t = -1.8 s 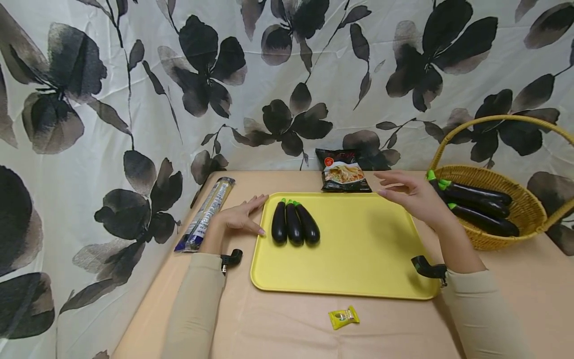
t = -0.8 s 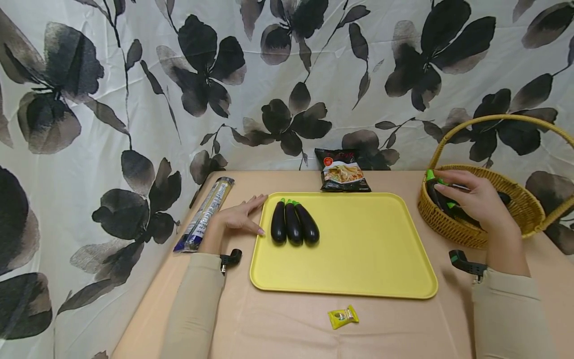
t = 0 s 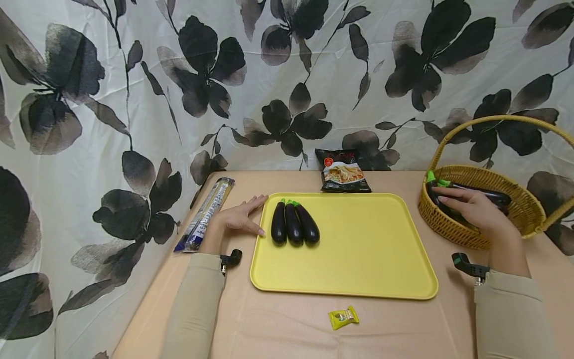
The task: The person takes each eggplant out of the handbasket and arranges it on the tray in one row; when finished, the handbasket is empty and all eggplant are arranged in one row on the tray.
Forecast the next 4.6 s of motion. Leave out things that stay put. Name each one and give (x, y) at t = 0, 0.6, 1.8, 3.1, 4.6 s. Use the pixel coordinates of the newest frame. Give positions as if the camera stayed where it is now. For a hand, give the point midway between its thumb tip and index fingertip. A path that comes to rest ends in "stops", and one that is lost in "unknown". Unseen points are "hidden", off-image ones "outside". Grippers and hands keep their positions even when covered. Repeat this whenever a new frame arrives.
dark eggplant with green stem: (444, 202) (445, 203) (448, 185) (376, 195) (329, 222)
right hand: (438, 193) (437, 196) (441, 178) (370, 191) (320, 220)

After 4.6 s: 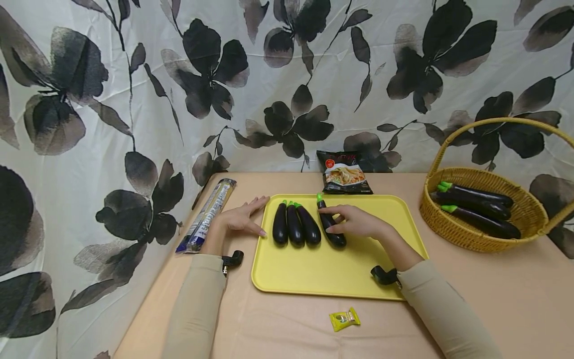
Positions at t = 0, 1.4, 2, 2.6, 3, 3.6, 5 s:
right hand: (321, 221) (320, 221) (318, 221) (320, 221) (321, 220) (355, 201) (446, 184)

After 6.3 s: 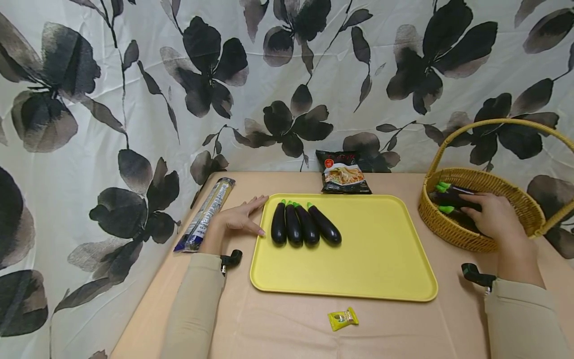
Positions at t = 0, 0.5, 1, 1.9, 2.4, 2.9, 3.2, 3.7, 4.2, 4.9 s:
long eggplant with purple neck: (465, 202) (465, 204) (467, 201) (451, 191) (420, 191) (394, 195) (379, 197) (364, 206) (351, 210) (342, 222)
right hand: (465, 203) (468, 204) (471, 196) (454, 185) (423, 186) (394, 190) (378, 192) (359, 201) (345, 208) (337, 219)

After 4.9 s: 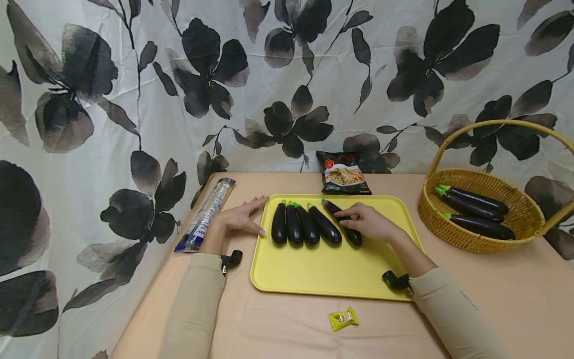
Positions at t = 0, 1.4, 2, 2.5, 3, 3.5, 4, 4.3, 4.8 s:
right hand: (337, 219) (334, 221) (357, 197) (403, 187) (445, 192) (471, 207) (472, 220) stops

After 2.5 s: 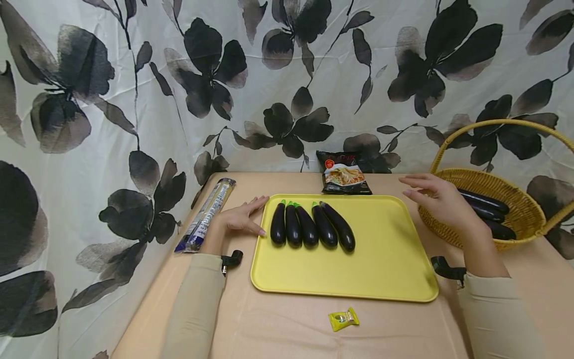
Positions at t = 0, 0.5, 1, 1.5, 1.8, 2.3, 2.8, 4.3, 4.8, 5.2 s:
dark eggplant with green stem: (496, 230) (496, 230) (496, 230) (477, 226) (476, 226) (475, 225) (473, 224) (455, 203) (425, 205) (406, 207)
right hand: (403, 186) (444, 191) (471, 206) (473, 219) (474, 221) (473, 220) (472, 218) (452, 188) (423, 189) (402, 192)

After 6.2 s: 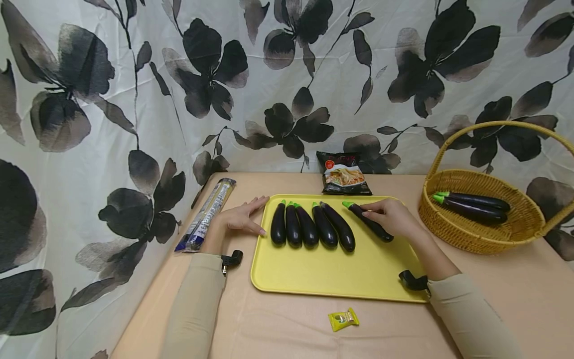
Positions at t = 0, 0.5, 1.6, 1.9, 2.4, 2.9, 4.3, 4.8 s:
dark eggplant with green stem: (370, 221) (360, 227) stops
right hand: (362, 211) (352, 218) (349, 220) (350, 218) (375, 197) (422, 186) (464, 205) (461, 207)

